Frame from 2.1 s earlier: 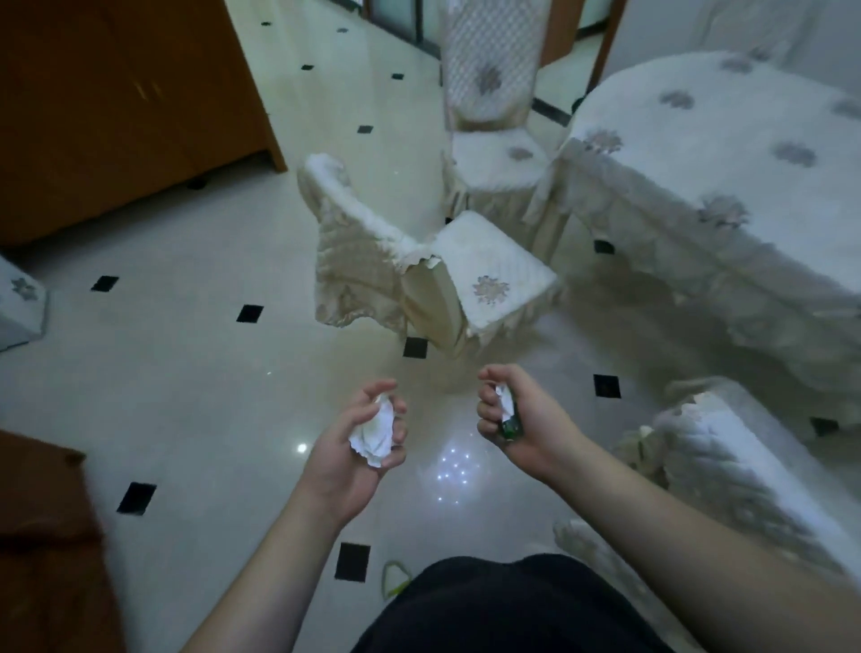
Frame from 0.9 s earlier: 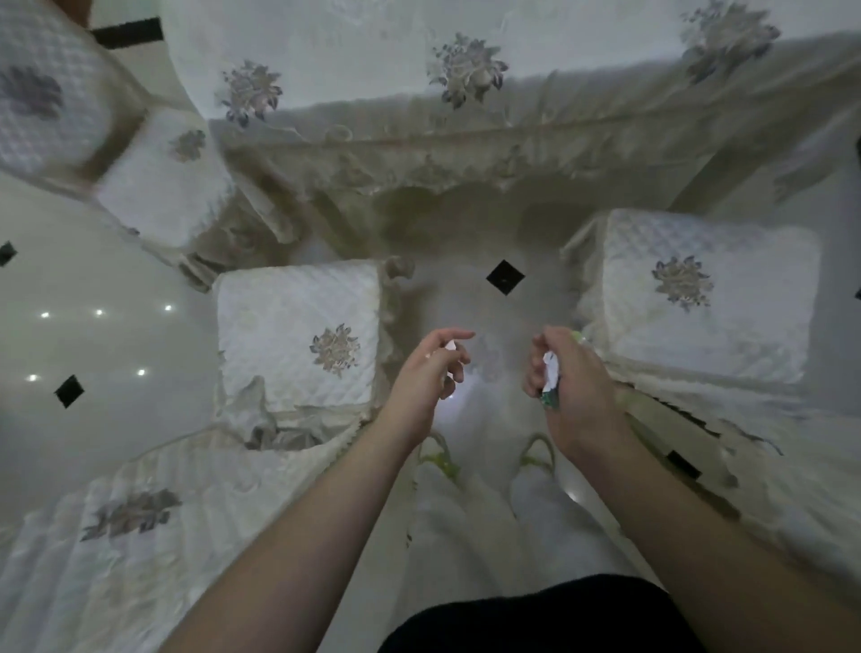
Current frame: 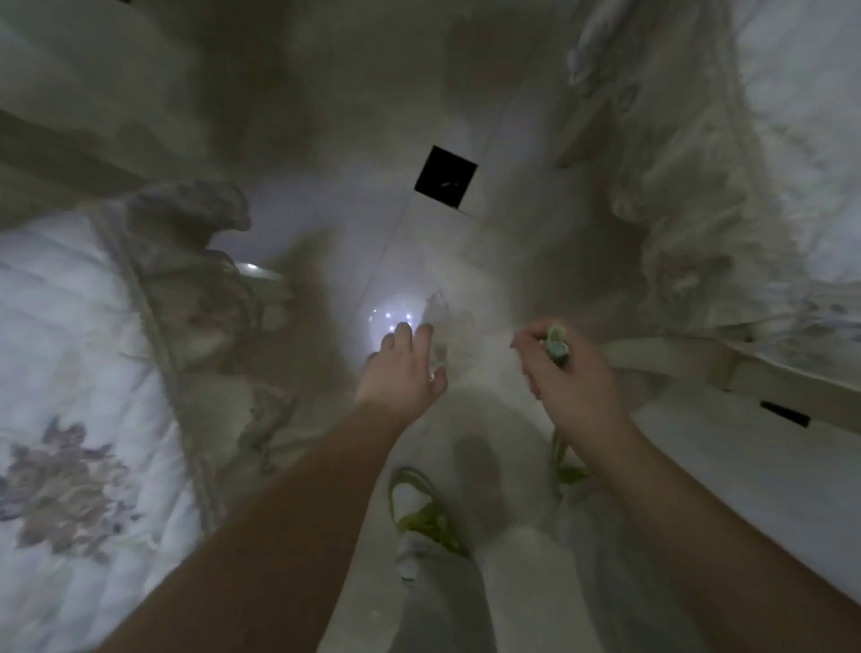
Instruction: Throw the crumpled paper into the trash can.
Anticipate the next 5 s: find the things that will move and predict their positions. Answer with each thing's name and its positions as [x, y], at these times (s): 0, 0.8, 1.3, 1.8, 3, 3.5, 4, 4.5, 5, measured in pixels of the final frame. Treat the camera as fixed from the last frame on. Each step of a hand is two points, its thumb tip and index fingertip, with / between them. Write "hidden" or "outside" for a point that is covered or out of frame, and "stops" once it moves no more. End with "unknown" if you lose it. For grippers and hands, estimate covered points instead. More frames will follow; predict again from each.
crumpled green and white wrapper: [556, 346] [526, 322] hidden hidden hidden hidden hidden hidden hidden
crumpled translucent white wad: [444, 330] [436, 341] [260, 607] hidden hidden hidden hidden hidden hidden
left hand: [441, 369]/[425, 331] [430, 353]/[417, 344] [252, 554]/[283, 494] unknown
right hand: [516, 334]/[515, 351] [497, 316]/[498, 331] unknown

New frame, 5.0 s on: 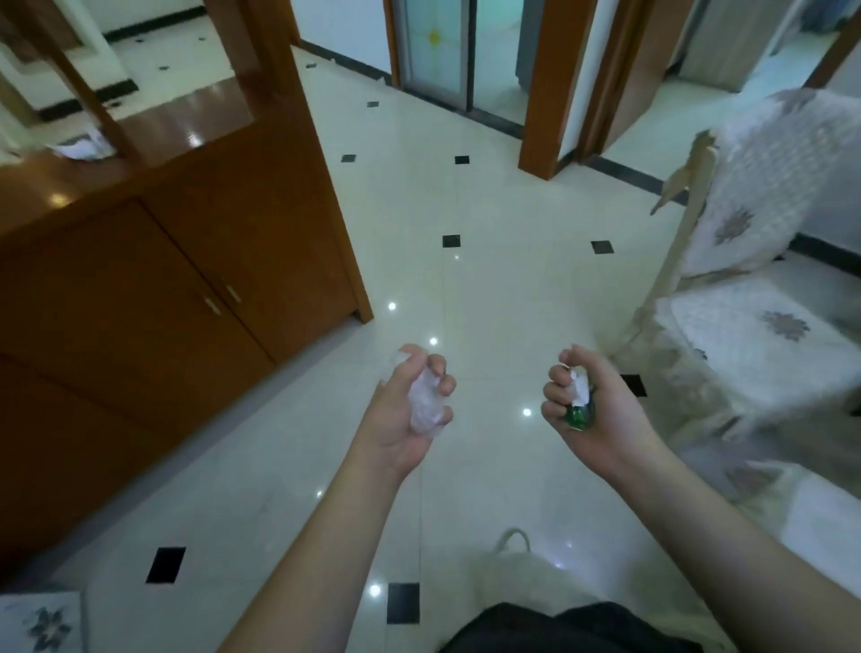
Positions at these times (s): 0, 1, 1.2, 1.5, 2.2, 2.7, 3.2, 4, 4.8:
crumpled green and white wrapper: [580, 399] [571, 132] [566, 100] [606, 85] [664, 34] [695, 14] [787, 22] outside [804, 177]
crumpled translucent white wad: [424, 397] [493, 109] [501, 68] [548, 50] [618, 13] outside outside [837, 22] [794, 157]
left hand: [435, 351]/[421, 362] [507, 84]/[498, 96] [513, 39]/[507, 59] [563, 27]/[557, 41] outside/[629, 3] outside outside [859, 10]/[859, 15] [792, 156]/[805, 151]
right hand: [561, 352]/[565, 365] [562, 102]/[564, 107] [559, 72]/[562, 74] [605, 58]/[605, 60] [673, 9]/[671, 12] outside outside/[798, 2] outside [806, 162]/[815, 165]

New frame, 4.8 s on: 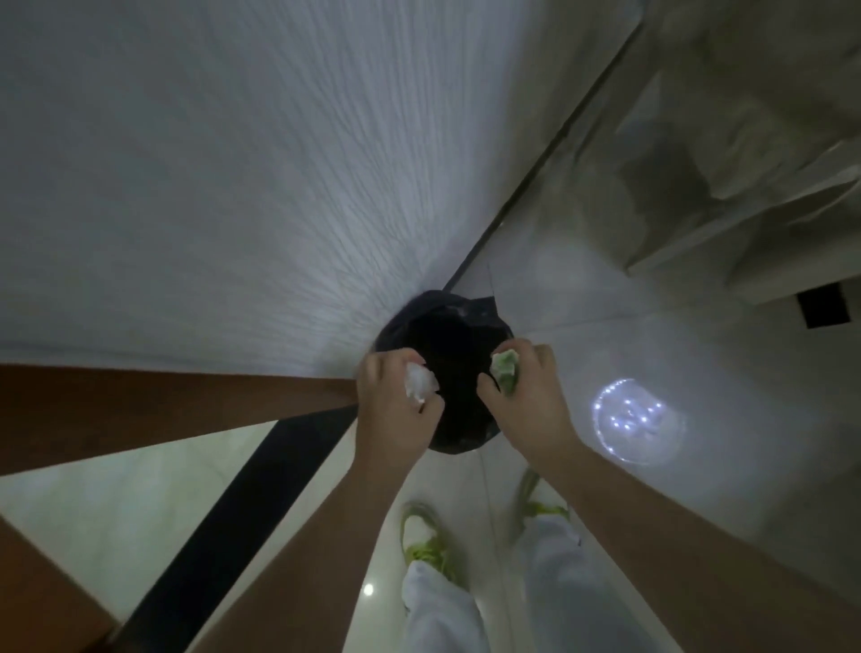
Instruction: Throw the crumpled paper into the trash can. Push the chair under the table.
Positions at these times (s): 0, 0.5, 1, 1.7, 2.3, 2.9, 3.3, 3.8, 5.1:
crumpled green and white wrapper: [504, 369] [465, 381] [459, 376] [460, 386] [460, 386] hidden hidden hidden hidden
crumpled translucent white wad: [420, 384] [423, 381] [424, 373] [439, 368] [439, 368] hidden hidden hidden hidden
left hand: [430, 398]/[421, 365] [429, 385]/[422, 359] [421, 379]/[424, 353] [418, 384]/[419, 362] [439, 450]/[435, 385] unknown
right hand: [482, 378]/[495, 354] [448, 403]/[467, 337] [452, 379]/[457, 334] [441, 403]/[452, 346] [527, 439]/[521, 390] unknown

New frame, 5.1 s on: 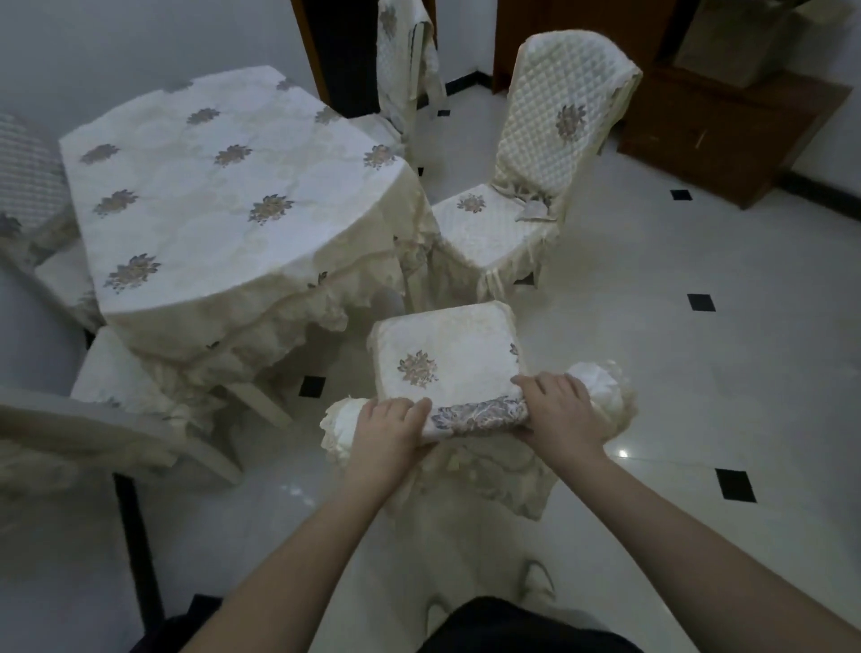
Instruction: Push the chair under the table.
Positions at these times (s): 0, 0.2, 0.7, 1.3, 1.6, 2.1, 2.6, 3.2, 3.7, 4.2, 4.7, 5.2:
chair with quilted white cover: [464, 404] [465, 406] [470, 405] [452, 406] [430, 398] [385, 402] [372, 377] [365, 345] [355, 327] [357, 325] [358, 325] [359, 318]
left hand: [442, 445]/[424, 414] [424, 444]/[423, 412] [401, 439]/[402, 422] [369, 446]/[375, 428] [334, 425]/[343, 412] [320, 456]/[311, 442] [319, 422]/[309, 411] [321, 372]/[314, 358] [307, 350]/[299, 343] [310, 353]/[301, 341] [329, 356]/[303, 332] [329, 340]/[310, 329]
right hand: [508, 441]/[518, 387] [522, 441]/[517, 392] [553, 424]/[522, 396] [522, 419]/[497, 404] [483, 405]/[463, 390] [446, 389]/[419, 383] [436, 357]/[413, 347] [416, 316]/[400, 305] [403, 303]/[387, 291] [402, 300]/[385, 288] [396, 298]/[384, 290] [404, 288]/[388, 291]

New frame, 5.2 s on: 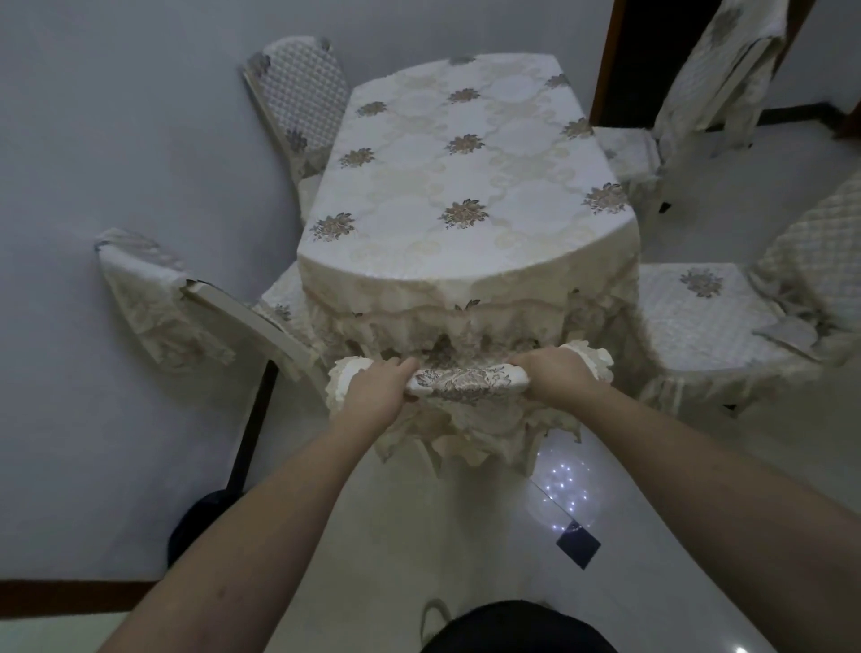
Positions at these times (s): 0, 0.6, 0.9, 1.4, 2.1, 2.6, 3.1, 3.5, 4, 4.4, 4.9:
chair with quilted white cover: [465, 385] [468, 391] [468, 390] [471, 392] [458, 425] stops
left hand: [420, 396]/[410, 375] [425, 404]/[424, 374] [423, 405]/[423, 370] [425, 403]/[420, 378] [403, 450]/[388, 393] [297, 492]/[303, 423] [485, 501]/[492, 425] outside outside outside outside
right hand: [527, 385]/[509, 376] [517, 397]/[501, 374] [519, 398]/[504, 374] [520, 401]/[501, 377] [494, 425]/[507, 370] [401, 454]/[408, 393] [583, 524]/[610, 454] outside outside outside outside

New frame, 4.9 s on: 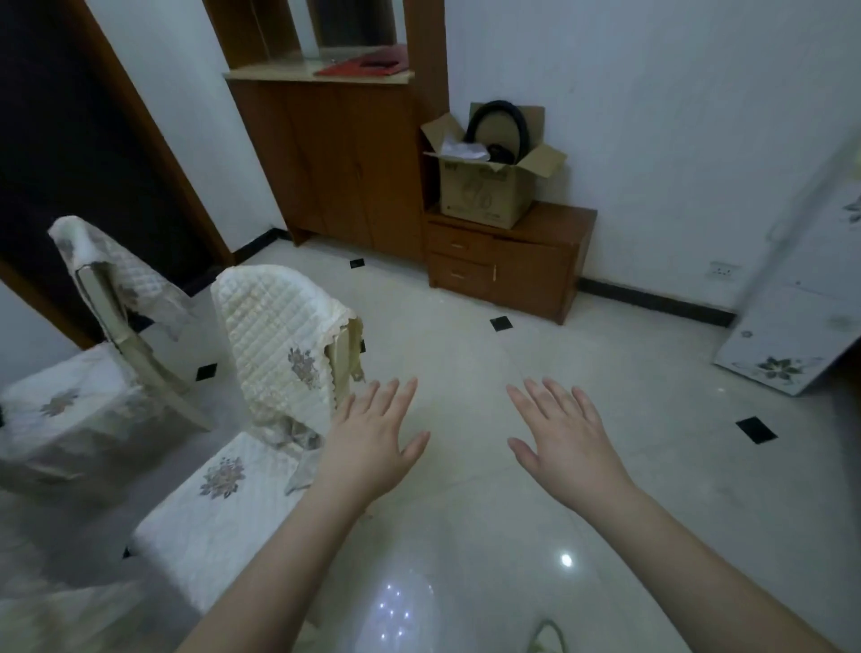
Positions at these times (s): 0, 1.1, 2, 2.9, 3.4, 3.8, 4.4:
chair with quilted white cover: [269, 431] [269, 431] [269, 431] [269, 431] [296, 431] [295, 439] [289, 443]
left hand: [426, 425]/[409, 370] [377, 258]/[360, 252] [298, 253]/[266, 249] [289, 273]/[266, 289] [297, 279]/[287, 298] [315, 306]/[308, 313] [315, 317]/[310, 318]
right hand: [511, 438]/[513, 387] [423, 250]/[418, 232] [332, 218]/[313, 210] [255, 250]/[223, 273] [271, 280]/[255, 295] [263, 286]/[254, 297] [253, 295]/[247, 303]

